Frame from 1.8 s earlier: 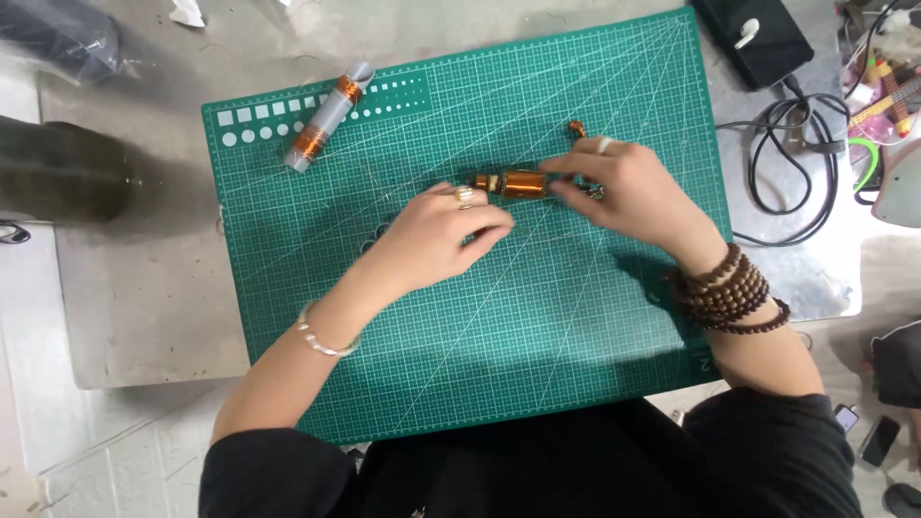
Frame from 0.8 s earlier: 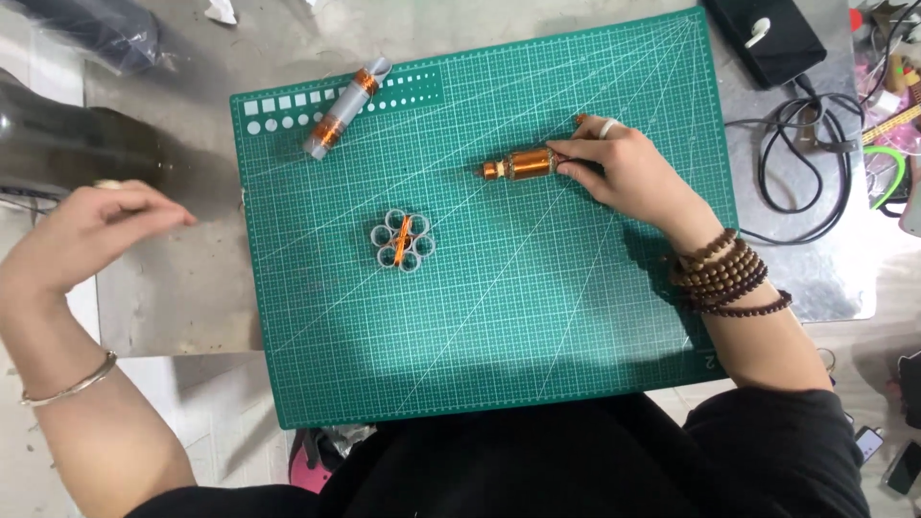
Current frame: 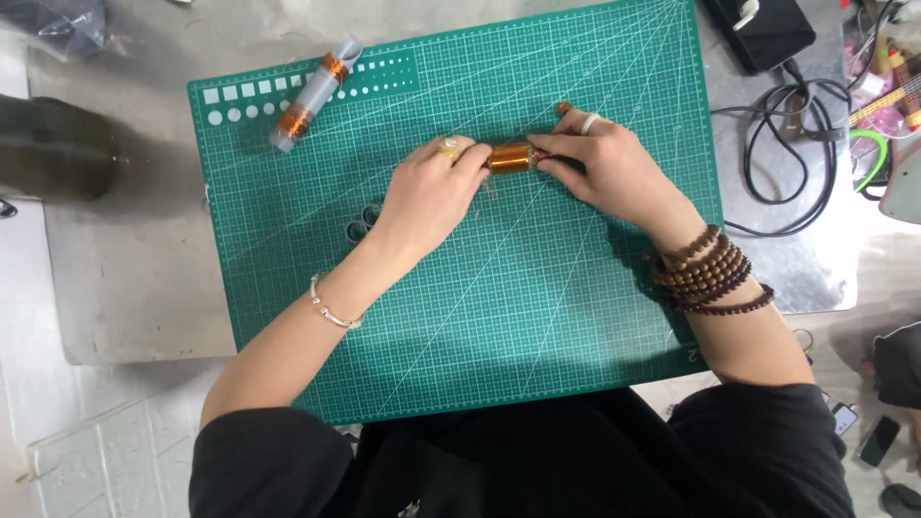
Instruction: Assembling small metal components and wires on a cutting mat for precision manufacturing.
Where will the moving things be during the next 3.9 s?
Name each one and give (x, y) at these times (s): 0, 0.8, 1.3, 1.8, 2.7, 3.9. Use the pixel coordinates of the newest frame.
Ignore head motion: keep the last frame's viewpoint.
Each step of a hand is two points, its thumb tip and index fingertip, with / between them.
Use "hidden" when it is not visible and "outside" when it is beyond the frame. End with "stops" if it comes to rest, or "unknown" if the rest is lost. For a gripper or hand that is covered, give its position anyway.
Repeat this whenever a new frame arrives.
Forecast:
left hand: (485, 167)/(488, 149) (465, 158)/(464, 165) (464, 157)/(464, 163) (465, 159)/(464, 162) (468, 185)/(465, 166) (185, 183)/(272, 178)
right hand: (539, 162)/(533, 144) (527, 164)/(520, 145) (526, 166)/(519, 141) (511, 163)/(513, 157) (513, 168)/(527, 173) (573, 96)/(625, 91)

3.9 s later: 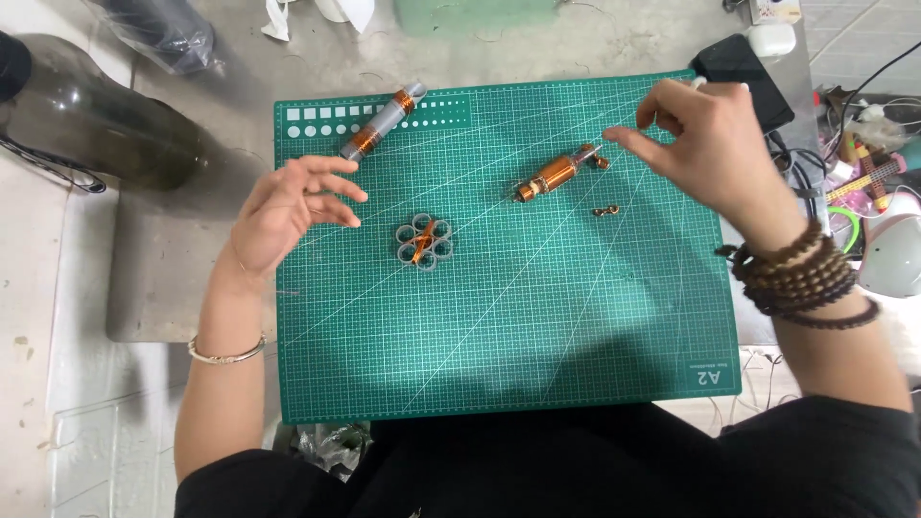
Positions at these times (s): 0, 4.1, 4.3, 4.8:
left hand: (302, 167)/(361, 176) (386, 92)/(411, 120) (424, 83)/(428, 117) (506, 304)/(500, 277)
right hand: (610, 135)/(652, 134) (757, 418)/(807, 428) (578, 411)/(607, 421) (408, 417)/(404, 427)

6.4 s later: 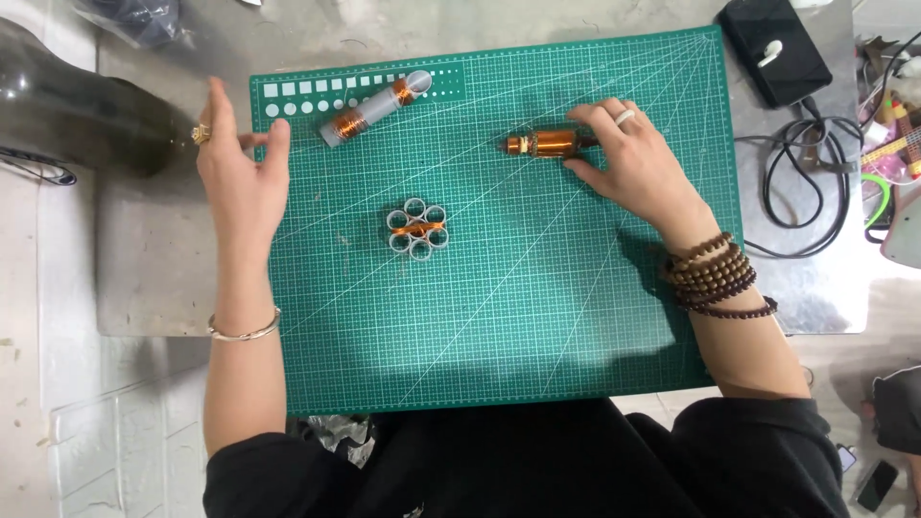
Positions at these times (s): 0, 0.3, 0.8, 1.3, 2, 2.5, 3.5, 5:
copper-wound cylindrical coil with metal shaft: (554, 142) (551, 149) (564, 158) (555, 166) (549, 146) (549, 146) (548, 159) (546, 162)
left hand: (282, 119)/(220, 78) (293, 139)/(272, 137) (565, 179)/(565, 172) (524, 183)/(516, 159) (489, 138)/(482, 141) (482, 136)/(484, 123) (532, 180)/(534, 161) (529, 180)/(531, 157)
right hand: (569, 165)/(572, 124) (568, 166)/(567, 139) (570, 167)/(570, 155) (581, 183)/(579, 154) (616, 145)/(641, 145) (773, 64)/(776, 105) (648, 99)/(647, 92) (585, 162)/(582, 154)

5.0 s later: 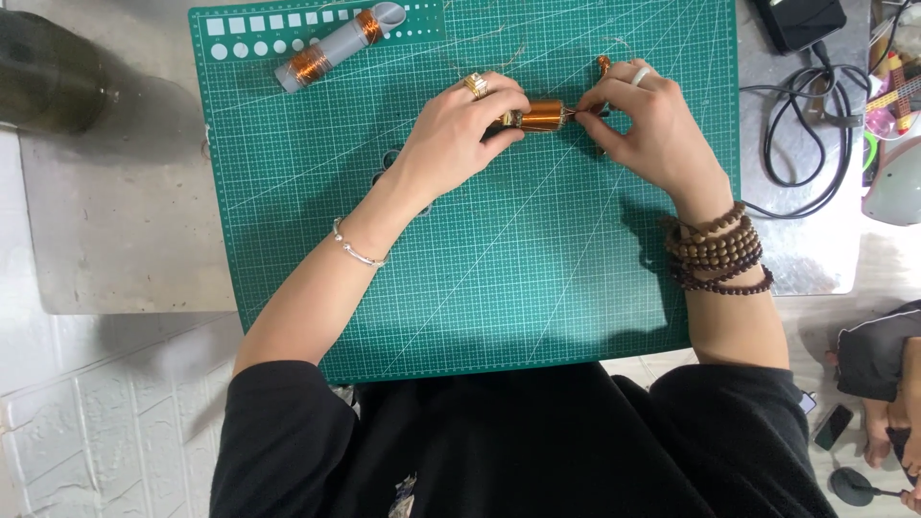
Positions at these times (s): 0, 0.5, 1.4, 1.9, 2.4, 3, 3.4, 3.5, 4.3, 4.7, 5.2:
right hand: (582, 115)/(580, 106) (605, 96)/(600, 100) (588, 122)/(586, 110) (580, 121)/(580, 112) (583, 90)/(588, 75) (544, 134)/(547, 125) (535, 134)/(539, 129) (535, 134)/(538, 129) (530, 131)/(534, 120) (530, 130)/(533, 124) (533, 134)/(540, 127)

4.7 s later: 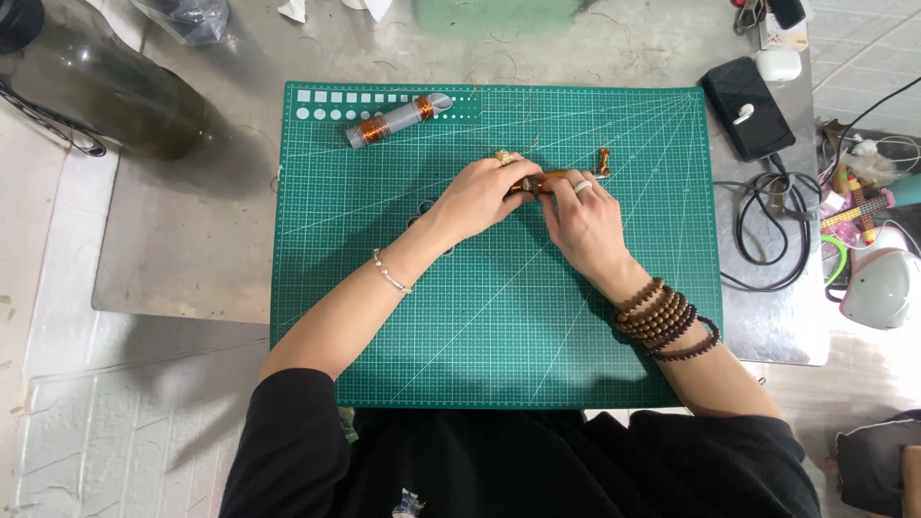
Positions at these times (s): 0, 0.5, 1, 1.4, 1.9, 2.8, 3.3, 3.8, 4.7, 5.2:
copper-wound cylindrical coil with metal shaft: (548, 181) (546, 185) (547, 185) (553, 187) (544, 184) (550, 189) (549, 188) (546, 184) (542, 188) (529, 197)
left hand: (529, 198)/(536, 178) (529, 199)/(539, 180) (528, 199)/(537, 180) (529, 200)/(535, 180) (525, 200)/(535, 179) (528, 200)/(534, 183) (526, 197)/(533, 180) (523, 197)/(530, 179) (520, 197)/(526, 181) (507, 202)/(512, 184)
right hand: (542, 193)/(545, 189) (544, 198)/(550, 193) (547, 202)/(559, 198) (564, 192)/(571, 193) (543, 199)/(545, 199) (570, 240)/(541, 236) (589, 261)/(562, 263) (598, 260)/(568, 272) (628, 272)/(601, 280) (664, 240)/(635, 253)

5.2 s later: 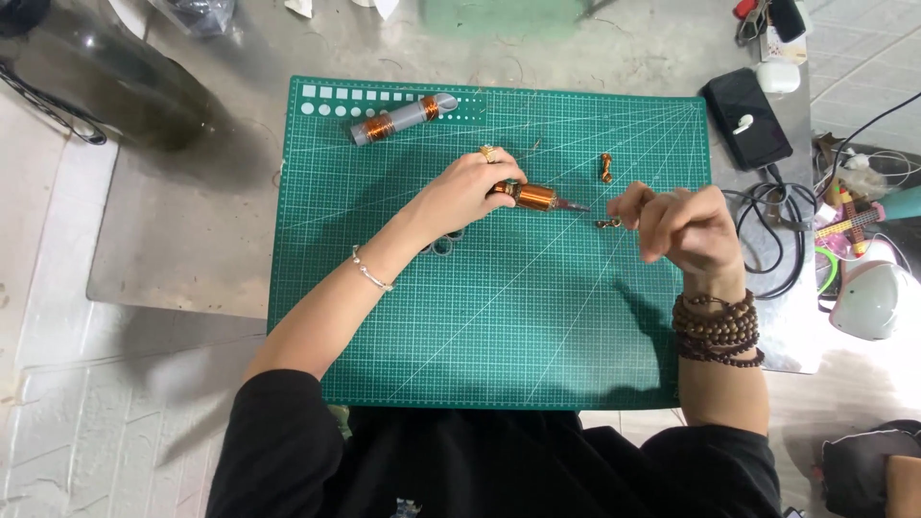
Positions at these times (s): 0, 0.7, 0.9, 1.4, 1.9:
right hand: (674, 244)/(644, 256) (764, 153)/(744, 156) (802, 122)/(789, 113) (688, 161)/(742, 128) (532, 210)/(534, 196)

